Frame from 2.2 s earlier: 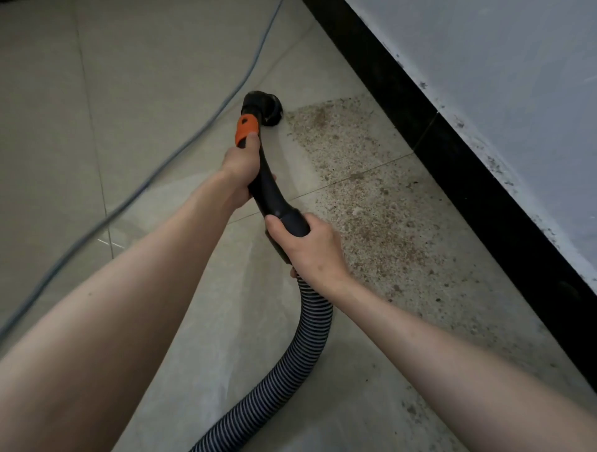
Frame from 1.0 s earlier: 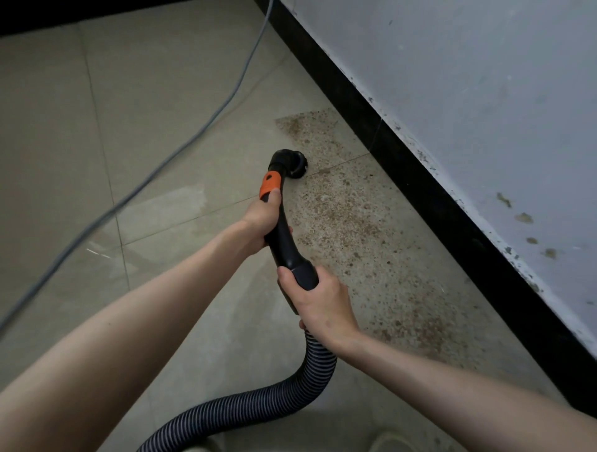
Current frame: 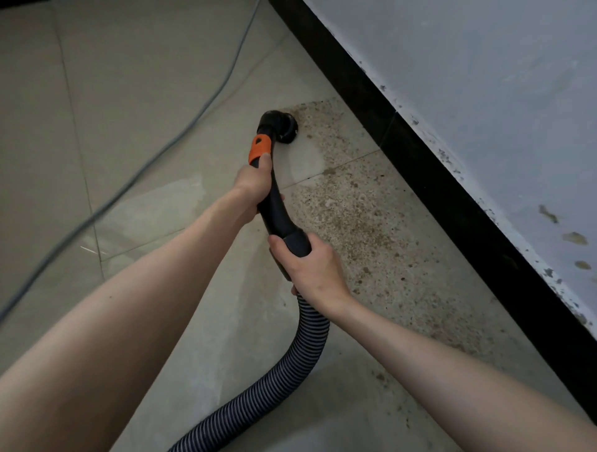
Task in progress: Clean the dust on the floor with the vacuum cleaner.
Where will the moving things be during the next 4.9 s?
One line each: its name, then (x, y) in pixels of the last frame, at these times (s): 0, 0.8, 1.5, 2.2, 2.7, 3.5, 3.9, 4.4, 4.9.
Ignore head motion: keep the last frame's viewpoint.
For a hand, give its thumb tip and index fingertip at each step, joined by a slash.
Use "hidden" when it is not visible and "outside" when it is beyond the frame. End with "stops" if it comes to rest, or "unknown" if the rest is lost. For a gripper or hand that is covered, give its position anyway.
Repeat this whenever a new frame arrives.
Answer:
black and orange vacuum handle with brush nozzle and ribbed hose: (276, 212) (268, 177) (289, 218) (304, 256) (309, 228) (290, 172) (301, 169) (319, 201) (327, 242)
left hand: (267, 154)/(268, 175) (262, 121)/(260, 143) (289, 154)/(283, 177) (307, 185)/(303, 210) (309, 163)/(306, 189) (286, 118)/(283, 138) (299, 116)/(293, 135) (319, 139)/(314, 163) (328, 174)/(323, 200)
right hand: (268, 236)/(285, 252) (259, 191)/(276, 209) (282, 237)/(296, 257) (295, 284)/(310, 300) (300, 250)/(312, 267) (287, 187)/(296, 207) (298, 184)/(305, 204) (316, 218)/(319, 237) (324, 265)/(335, 281)

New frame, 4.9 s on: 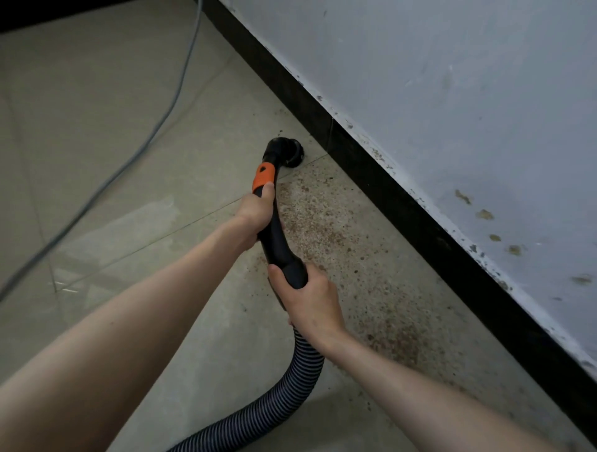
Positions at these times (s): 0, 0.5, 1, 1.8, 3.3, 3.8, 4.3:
black and orange vacuum handle with brush nozzle and ribbed hose: (275, 244) (293, 238) (282, 202) (263, 154) (239, 229) (184, 277) (257, 285)
left hand: (271, 181)/(272, 206) (290, 174)/(290, 198) (278, 145)/(278, 168) (255, 104)/(253, 123) (229, 167)/(228, 191) (151, 216)/(168, 234) (237, 237)/(240, 255)
right hand: (267, 266)/(284, 280) (286, 257)/(299, 270) (276, 216)/(286, 232) (258, 162)/(267, 181) (230, 249)/(252, 272) (186, 307)/(207, 317) (231, 301)/(255, 305)

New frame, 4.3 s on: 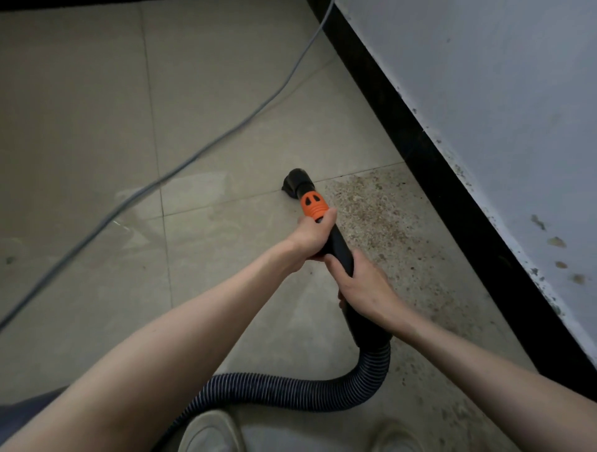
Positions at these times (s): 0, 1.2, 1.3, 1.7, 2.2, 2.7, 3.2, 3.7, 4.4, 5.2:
black and orange vacuum handle with brush nozzle and ribbed hose: (340, 250) (369, 267) (376, 265) (360, 253) (388, 240) (418, 225) (426, 226) (447, 252) (442, 250) (420, 265)
left hand: (332, 207)/(322, 225) (366, 225)/(365, 240) (376, 222)/(373, 236) (350, 207)/(352, 224) (380, 194)/(385, 213) (418, 184)/(417, 206) (427, 185)/(425, 208) (456, 214)/(450, 234) (450, 210)/(448, 227) (426, 224)/(423, 238)
right hand: (323, 254)/(337, 264) (362, 267)/(367, 294) (370, 266)/(372, 292) (348, 251)/(357, 277) (381, 236)/(386, 263) (409, 220)/(411, 245) (415, 220)/(421, 245) (442, 250)/(430, 276) (443, 242)/(424, 269) (418, 256)/(401, 285)

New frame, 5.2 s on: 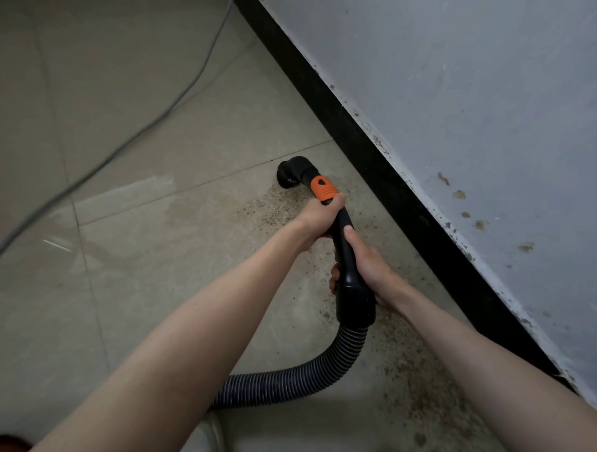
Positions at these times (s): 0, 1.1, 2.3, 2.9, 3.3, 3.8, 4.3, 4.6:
black and orange vacuum handle with brush nozzle and ribbed hose: (343, 235) (300, 261) (287, 279) (288, 339) (298, 342) (300, 364) (267, 356) (157, 328)
left hand: (344, 194)/(343, 209) (284, 219)/(289, 232) (266, 213)/(269, 235) (257, 272)/(265, 290) (275, 270)/(285, 292) (277, 288)/(292, 314) (218, 294)/(230, 311) (87, 290)/(114, 302)
right hand: (338, 226)/(329, 257) (292, 256)/(304, 288) (290, 308)/(304, 324) (290, 377)/(310, 387) (292, 375)/(317, 386) (294, 400)/(325, 415) (266, 391)/(292, 409) (153, 350)/(189, 352)

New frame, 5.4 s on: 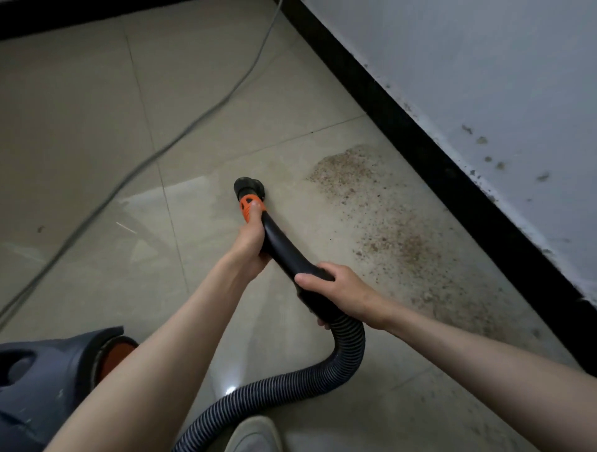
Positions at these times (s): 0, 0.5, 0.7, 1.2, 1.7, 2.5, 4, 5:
black and orange vacuum handle with brush nozzle and ribbed hose: (284, 251) (346, 236) (348, 237) (365, 213) (381, 188) (402, 214) (414, 190) (405, 199)
left hand: (260, 202)/(272, 220) (318, 182)/(325, 203) (320, 184)/(323, 206) (346, 161)/(347, 184) (374, 140)/(374, 165) (398, 164)/(398, 189) (410, 146)/(404, 163) (404, 153)/(400, 176)
right hand: (293, 276)/(304, 285) (355, 253)/(366, 268) (357, 252)/(372, 269) (375, 224)/(379, 241) (384, 196)/(389, 215) (403, 225)/(410, 246) (416, 194)/(397, 222) (406, 209)/(386, 231)

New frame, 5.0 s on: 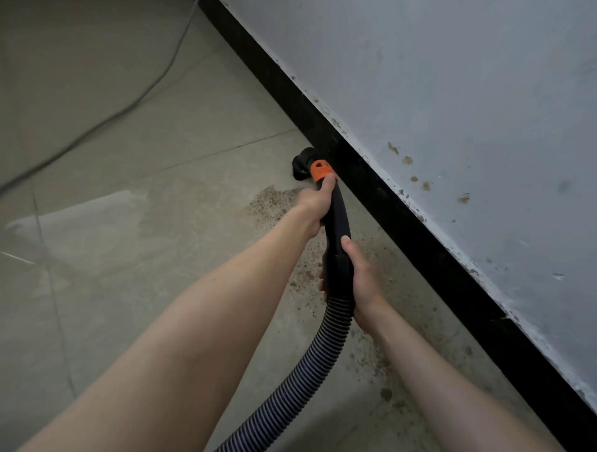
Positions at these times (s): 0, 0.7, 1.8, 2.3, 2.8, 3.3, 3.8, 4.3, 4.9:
black and orange vacuum handle with brush nozzle and ribbed hose: (337, 224) (328, 228) (294, 276) (272, 281) (283, 222) (302, 183) (325, 212) (380, 292) (421, 363)
left hand: (333, 173)/(332, 197) (315, 176)/(321, 198) (272, 208)/(281, 229) (251, 216)/(265, 235) (274, 159)/(277, 178) (298, 120)/(302, 144) (320, 147)/(322, 171) (379, 213)/(373, 235) (436, 293)/(427, 312)
right hand: (337, 237)/(319, 261) (329, 241)/(311, 271) (297, 300)/(292, 337) (276, 304)/(290, 333) (279, 243)/(290, 264) (297, 205)/(309, 214) (325, 240)/(334, 244) (381, 333)/(391, 340) (399, 384)/(410, 400)

